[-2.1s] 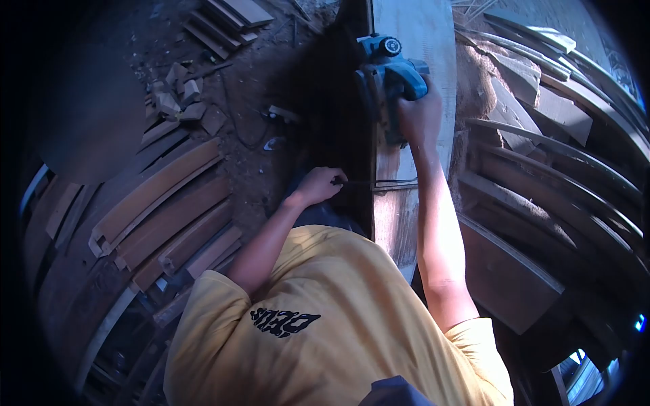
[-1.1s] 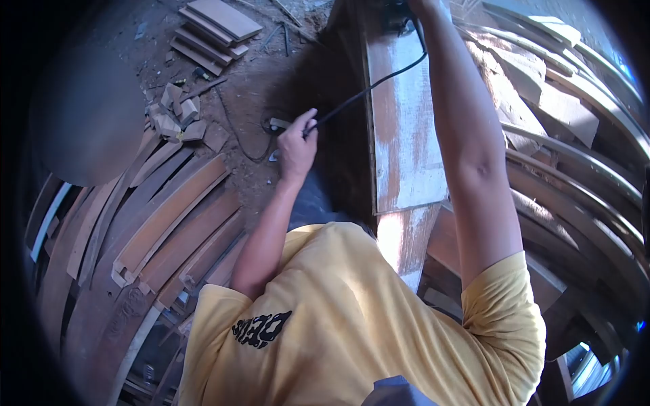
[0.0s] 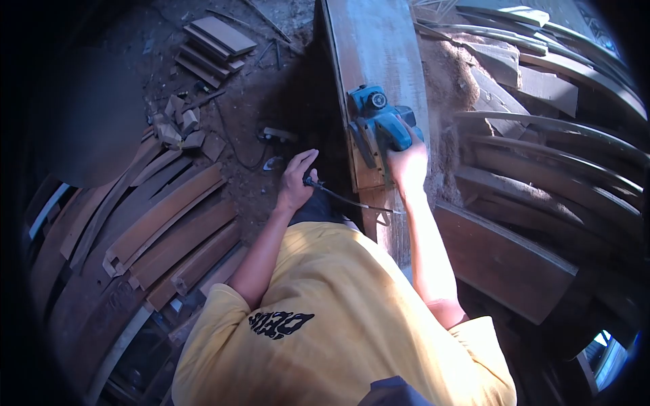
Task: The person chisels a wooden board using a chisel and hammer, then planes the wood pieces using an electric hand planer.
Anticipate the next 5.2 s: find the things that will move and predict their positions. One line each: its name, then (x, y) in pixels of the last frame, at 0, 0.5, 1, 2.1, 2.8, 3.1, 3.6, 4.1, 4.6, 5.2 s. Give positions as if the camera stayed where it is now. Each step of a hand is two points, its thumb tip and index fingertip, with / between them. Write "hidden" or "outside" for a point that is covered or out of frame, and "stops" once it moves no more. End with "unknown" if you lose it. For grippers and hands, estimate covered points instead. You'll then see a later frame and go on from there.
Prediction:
blue electric hand planer: (382, 127) (369, 60) (353, 7) (406, 133) (382, 32) (378, 9) (427, 134) (424, 149) (414, 74) (396, 12)
black power cord: (340, 198) (328, 138) (318, 80) (408, 98) stops
left hand: (314, 170)/(317, 152) (304, 145)/(307, 132) (302, 125)/(307, 112) (338, 56)/(327, 56) (339, 57)/(329, 58) (343, 57)/(327, 58) (347, 55)/(326, 59) stops
right hand: (393, 146)/(399, 117) (381, 64)/(381, 45) outside (411, 153)/(421, 128) (395, 32)/(398, 20) outside (433, 153)/(441, 132) (430, 173)/(440, 150) (424, 83)/(430, 66) outside

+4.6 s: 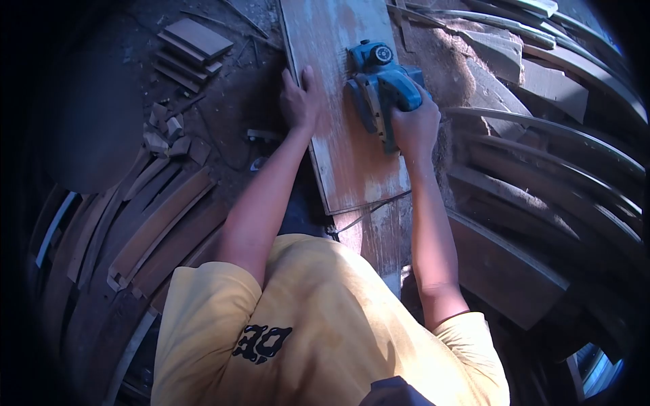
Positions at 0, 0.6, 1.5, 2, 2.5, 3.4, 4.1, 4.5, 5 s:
blue electric hand planer: (384, 89) (364, 7) (415, 189) (400, 60) (382, 7) (391, 106) (389, 43) (392, 283) (381, 286)
wide wooden board with pale paint: (347, 93) (347, 93) (347, 93) (347, 93) (347, 93) (347, 93) (347, 93) (347, 91) (342, 114)
left hand: (310, 68)/(287, 70) (310, 69)/(287, 73) (309, 68)/(286, 71) (309, 68)/(289, 71) (310, 72)/(290, 75) (308, 68)/(290, 72) (307, 70)/(291, 70) (308, 98)/(298, 98) (313, 125)/(300, 124)
right hand: (396, 101)/(405, 77) outside (421, 215)/(433, 191) (411, 61)/(421, 52) outside (406, 119)/(414, 101) (389, 49)/(403, 60) (388, 295)/(395, 288) (374, 296)/(380, 290)

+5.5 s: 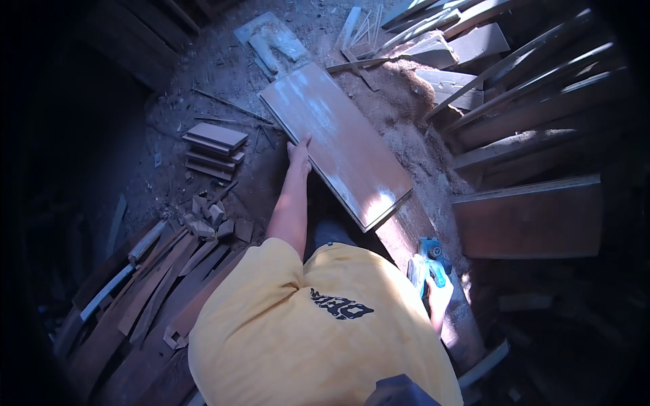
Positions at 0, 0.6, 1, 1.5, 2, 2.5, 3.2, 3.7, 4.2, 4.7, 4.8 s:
blue electric hand planer: (430, 268) (427, 268) (434, 287) (443, 273) (417, 252) (367, 216) (350, 195) (313, 147) (284, 108) (284, 99) (284, 97)
wide wooden board with pale paint: (337, 142) (391, 48) (356, 139) (354, 140) (339, 140) (339, 130) stops
left hand: (311, 132)/(296, 134) (379, 64)/(381, 42) (360, 173)/(374, 168) (403, 227)/(408, 202) (360, 210)/(354, 187) (297, 173)/(323, 173) (301, 176)/(327, 176) (304, 177)/(327, 176) (307, 176)/(329, 179) unknown
right hand: (427, 277)/(431, 273) (427, 274)/(429, 273) (435, 288)/(435, 286) (444, 283)/(446, 282) (416, 273)/(425, 260) (378, 234)/(381, 211) (365, 211)/(359, 185) (324, 150)/(320, 132) (290, 100)/(289, 92) unknown

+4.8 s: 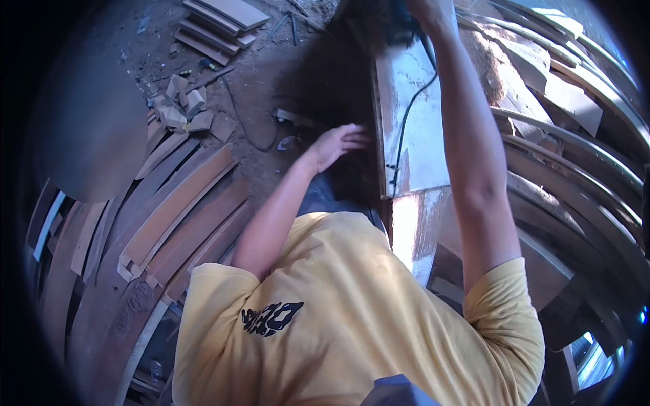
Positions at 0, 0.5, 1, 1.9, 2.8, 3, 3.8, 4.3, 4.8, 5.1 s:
blue electric hand planer: (391, 20) (411, 212) (418, 131) outside (428, 200) (434, 171) (428, 46) outside (445, 195) (450, 164)
left hand: (352, 124)/(367, 130) (376, 86)/(366, 65) (361, 86)/(364, 68) (384, 104)/(364, 71) (377, 45)/(356, 32) (374, 44)/(356, 31) (373, 45)/(359, 29) (387, 45)/(360, 30) (386, 45)/(355, 32) (387, 45)/(354, 36)
right hand: outside (412, 237)/(421, 224) (427, 152)/(438, 124) outside (428, 226)/(437, 213) (436, 197)/(450, 173) (442, 52)/(445, 35) outside (449, 219)/(461, 197) (455, 187)/(465, 163)

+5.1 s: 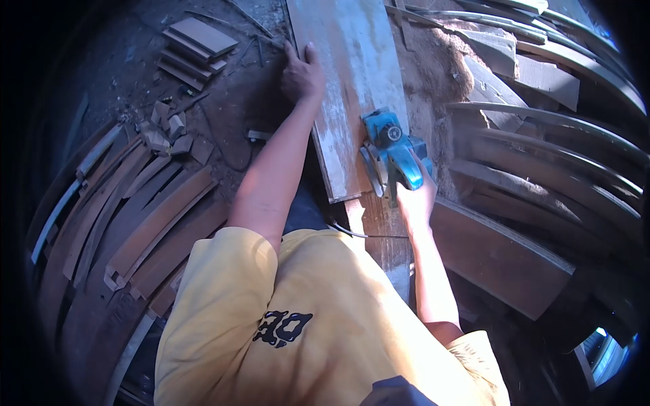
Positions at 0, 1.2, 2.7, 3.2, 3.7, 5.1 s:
blue electric hand planer: (393, 154) (366, 21) hidden (408, 197) (396, 104) (397, 190)
right hand: (402, 179)/(411, 151) outside unknown

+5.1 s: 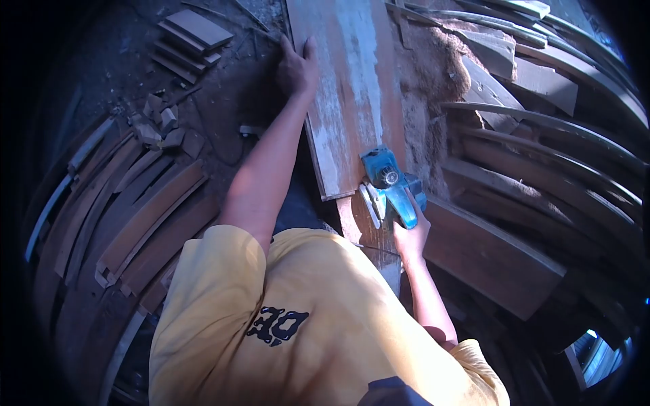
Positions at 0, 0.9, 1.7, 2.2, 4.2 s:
blue electric hand planer: (390, 189) (367, 29) (368, 81) (368, 134) hidden
left hand: (311, 39)/(280, 38) (295, 42)/(283, 38) (291, 41)/(284, 34) (290, 42)/(288, 35) unknown
right hand: (396, 213)/(406, 189) (380, 29)/(382, 16) (380, 95)/(386, 72) (379, 157)/(389, 130) unknown

